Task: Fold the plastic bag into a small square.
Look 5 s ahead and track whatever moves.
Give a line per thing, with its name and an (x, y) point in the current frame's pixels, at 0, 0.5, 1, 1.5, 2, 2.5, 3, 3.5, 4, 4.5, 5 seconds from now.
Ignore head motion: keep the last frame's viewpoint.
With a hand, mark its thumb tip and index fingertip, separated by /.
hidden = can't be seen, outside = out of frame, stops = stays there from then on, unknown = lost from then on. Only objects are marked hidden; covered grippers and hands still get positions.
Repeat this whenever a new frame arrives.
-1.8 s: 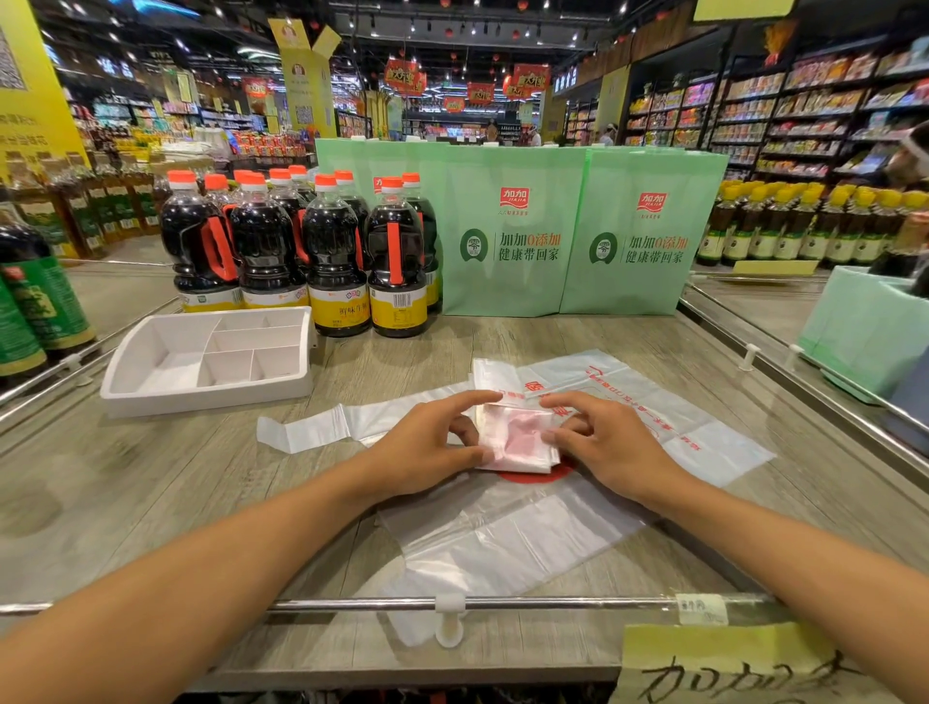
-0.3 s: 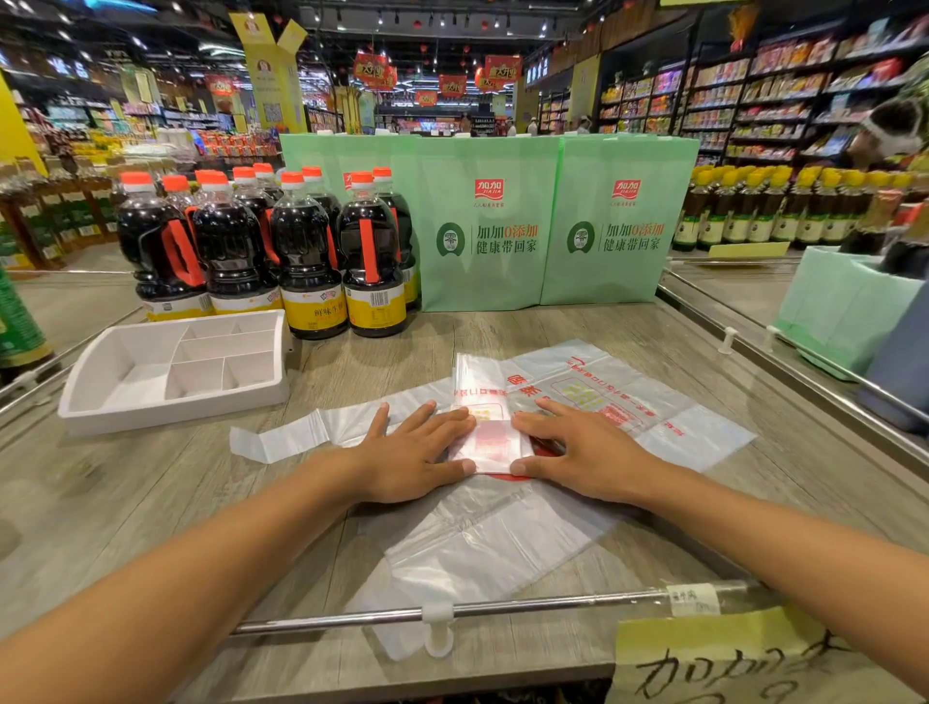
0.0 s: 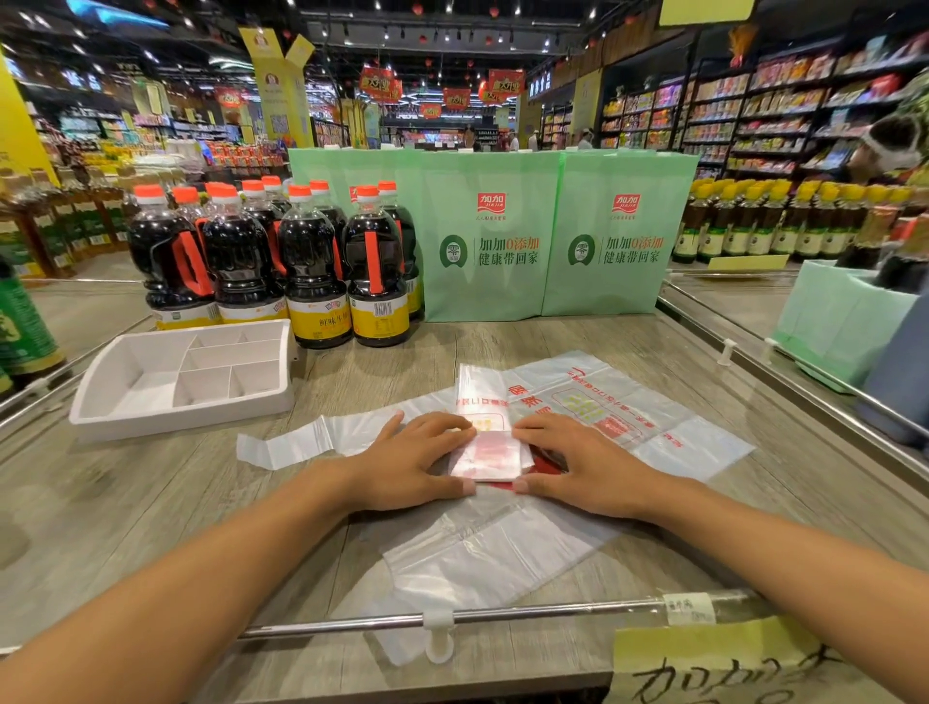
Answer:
small folded white plastic bag with red print: (489, 443) (493, 432) (502, 441) (501, 458) (502, 462) (501, 464) (501, 458) (507, 440) (501, 451) (501, 462) (502, 467)
left hand: (477, 479)/(477, 428) (465, 450)/(474, 437) (479, 438)/(481, 426) (478, 464)/(479, 432) (481, 484)/(484, 434) (481, 489)/(482, 434) (485, 489)/(490, 445) (484, 433)/(468, 455) (476, 441)/(484, 418) (480, 467)/(485, 421) (484, 471)/(490, 428)
right hand: (510, 483)/(510, 432) (526, 429)/(511, 415) (527, 439)/(514, 396) (524, 464)/(514, 430) (531, 474)/(515, 438) (536, 482)/(512, 444) (531, 480)/(519, 453) (534, 439)/(521, 399) (526, 454)/(513, 422) (524, 461)/(508, 425) (529, 475)/(513, 432)

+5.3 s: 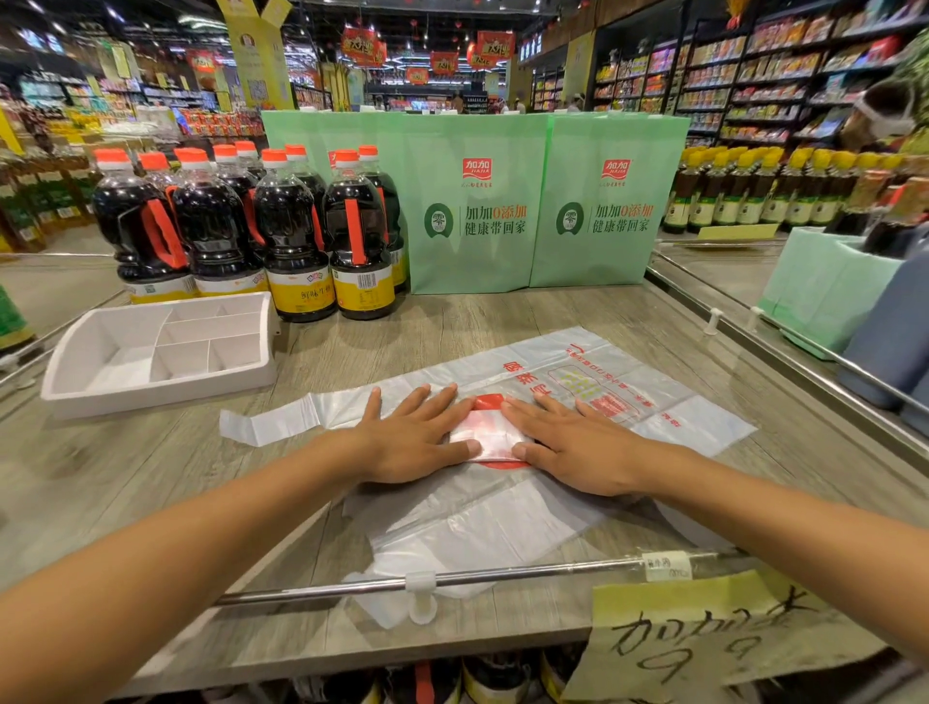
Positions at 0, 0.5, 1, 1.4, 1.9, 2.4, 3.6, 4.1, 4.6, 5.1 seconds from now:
small folded white plastic bag with red print: (488, 435) (485, 436) (482, 435) (475, 411) (419, 300) (409, 307) (424, 305) stops
translucent plastic bag with red round logo: (523, 457) (523, 457) (523, 457) (523, 457) (523, 457) (523, 457) (496, 456) (499, 429) (522, 399) (525, 399)
left hand: (476, 445)/(472, 396) (476, 449)/(469, 395) (473, 448)/(467, 393) (439, 458)/(437, 393) (394, 455)/(413, 386) (397, 458)/(421, 389) (405, 448)/(420, 392) (495, 496)/(482, 429) (470, 447)/(470, 404) (375, 439)/(374, 401)
right hand: (515, 446)/(500, 403) (513, 446)/(489, 408) (504, 456)/(482, 417) (495, 427)/(479, 405) (452, 308)/(420, 294) (418, 315)/(411, 300) (471, 365)/(460, 317) (552, 489)/(541, 415) (587, 462)/(570, 401) (586, 462)/(575, 405)

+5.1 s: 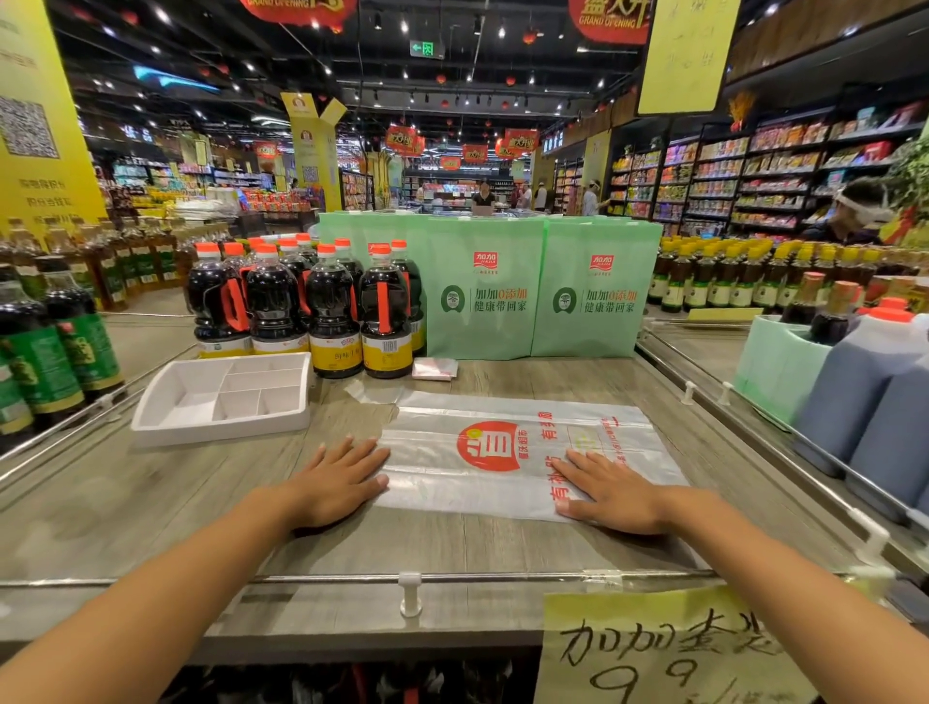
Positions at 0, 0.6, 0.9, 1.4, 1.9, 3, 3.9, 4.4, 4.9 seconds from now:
translucent plastic bag with red round logo: (520, 454) (533, 460) (530, 460) (529, 451) (525, 451) (536, 453) (536, 448) (544, 465) (544, 463)
left hand: (386, 475)/(388, 445) (479, 517)/(486, 468) (484, 505)/(489, 474) (445, 496)/(462, 477) (371, 439)/(406, 427) (484, 475)/(486, 445) (478, 458)/(474, 459) (469, 444)/(475, 428) (471, 461)/(481, 439)
right hand: (558, 505)/(555, 458) (581, 514)/(571, 462) (579, 526)/(563, 473) (609, 501)/(580, 492) (656, 477)/(648, 446) (616, 498)/(606, 464) (618, 494)/(614, 462) (637, 468)/(635, 452) (634, 478)/(627, 453)

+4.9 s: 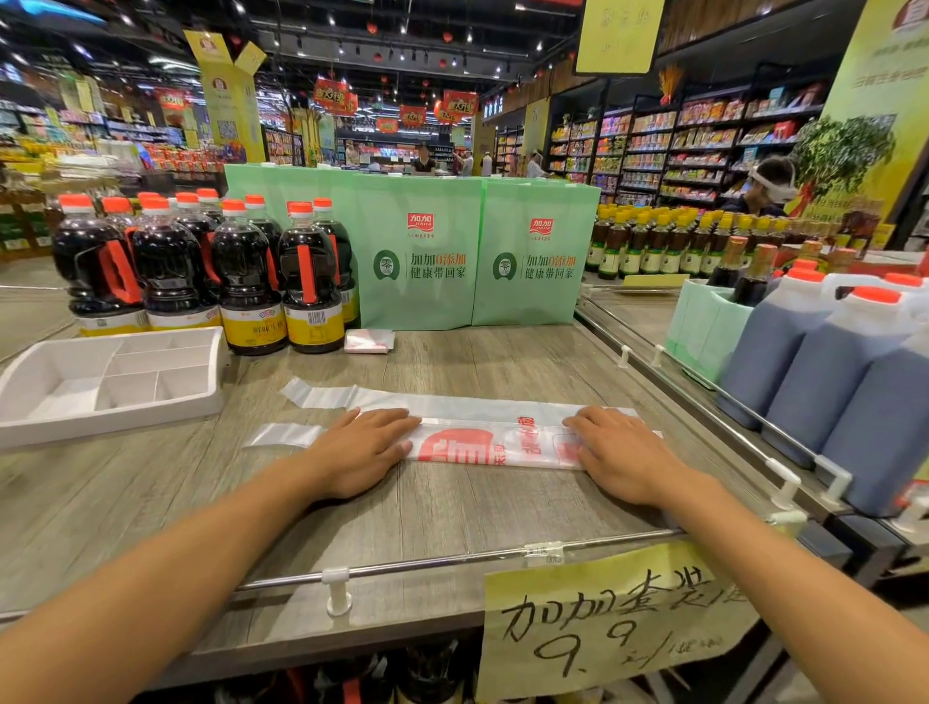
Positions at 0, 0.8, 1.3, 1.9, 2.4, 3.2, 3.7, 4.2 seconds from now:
left hand: (408, 438)/(419, 414) (435, 449)/(435, 417) (413, 468)/(413, 430) (412, 472)/(408, 435) (413, 472)/(409, 433) (384, 429)/(392, 422) (383, 429)/(400, 402) (455, 453)/(461, 424)
right hand: (574, 444)/(567, 419) (549, 458)/(539, 426) (582, 468)/(576, 431) (568, 470)/(564, 432) (571, 461)/(565, 433) (605, 434)/(592, 412) (600, 445)/(582, 425) (506, 461)/(501, 429)

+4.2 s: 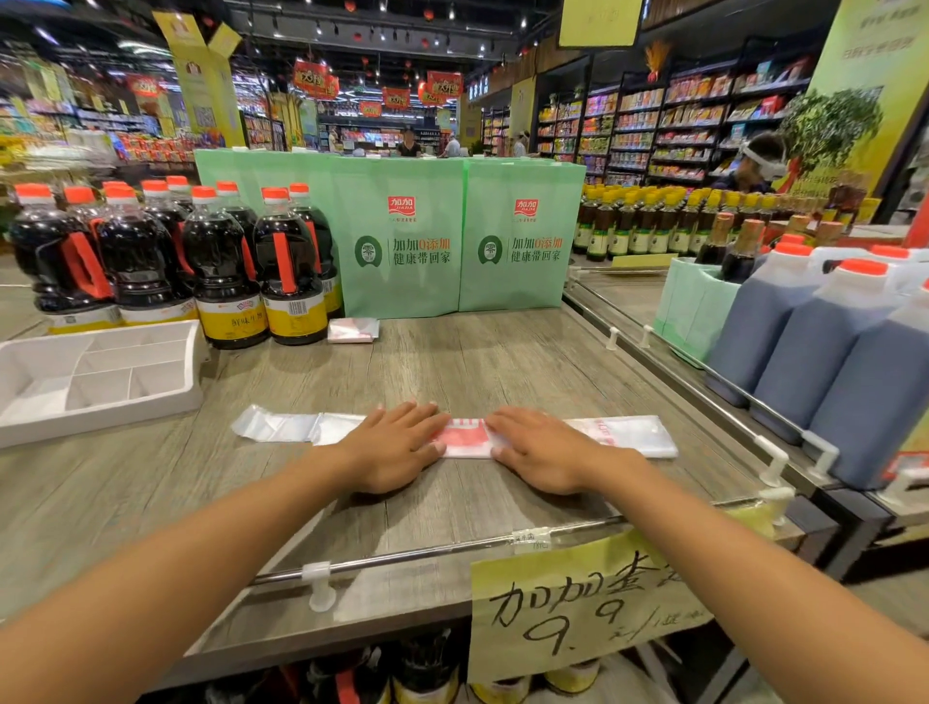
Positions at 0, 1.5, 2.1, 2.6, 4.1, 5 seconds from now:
translucent plastic bag with red round logo: (479, 437) (483, 431) (482, 409) (486, 408) (511, 407) (503, 407)
left hand: (442, 441)/(448, 411) (349, 448)/(353, 413) (291, 443)/(301, 421) (290, 445)/(299, 423) (350, 418)/(377, 401) (384, 420)/(400, 403)
right hand: (494, 448)/(488, 416) (395, 447)/(401, 413) (427, 443)/(416, 409) (422, 444)/(414, 407) (440, 422)/(435, 396) (425, 434)/(414, 403)

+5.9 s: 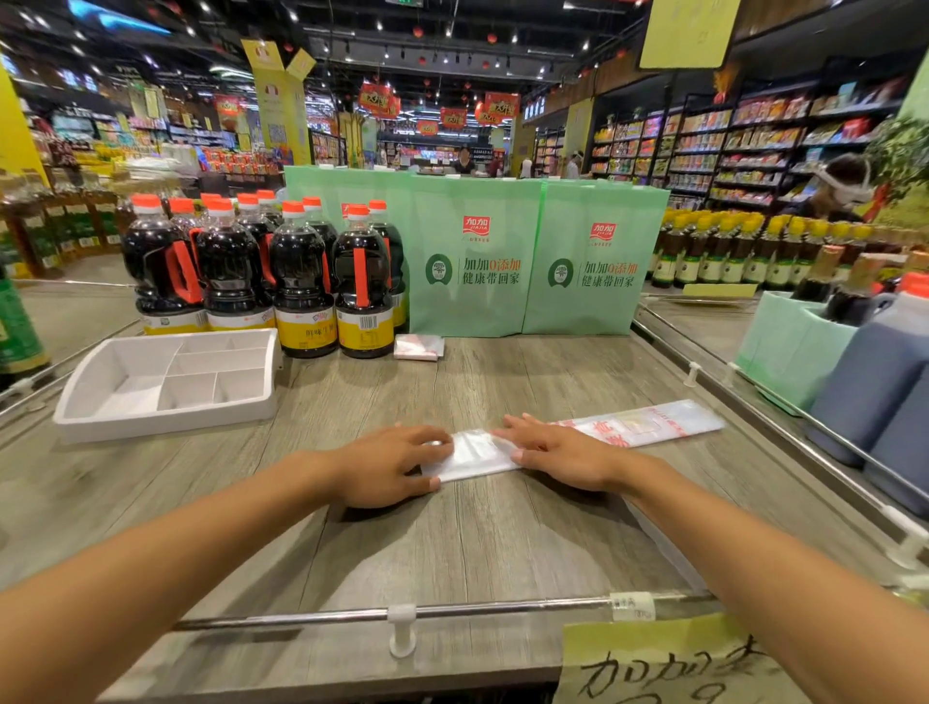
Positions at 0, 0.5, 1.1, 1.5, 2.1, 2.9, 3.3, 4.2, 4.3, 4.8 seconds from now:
translucent plastic bag with red round logo: (573, 437) (534, 443) (488, 441) (489, 440) (493, 440) (492, 440) (488, 431) stops
left hand: (439, 477)/(452, 441) (432, 516)/(475, 491) (456, 544)/(485, 487) (463, 539)/(481, 486) (456, 542)/(476, 479) (469, 478)/(469, 483) (470, 473)/(465, 402) (485, 498)/(483, 457) (484, 501)/(482, 451) (482, 511)/(482, 452)
right hand: (513, 443)/(499, 417) (545, 437)/(557, 404) (491, 426)/(477, 392) (533, 505)/(510, 441) (513, 544)/(502, 480) (528, 490)/(552, 517) (521, 474)/(524, 489) (522, 486)/(500, 451) (524, 489)/(502, 453) (526, 499)/(505, 456)

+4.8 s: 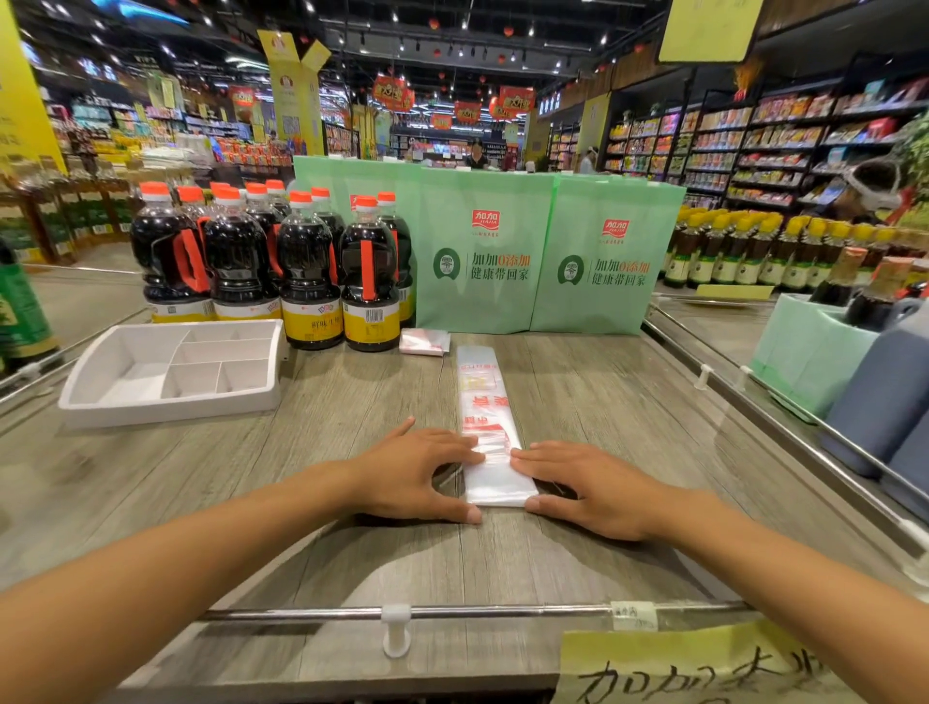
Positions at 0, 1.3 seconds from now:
left hand: (482, 512)/(485, 451) (481, 466)/(486, 420)
right hand: (527, 501)/(507, 455) (530, 454)/(524, 453)

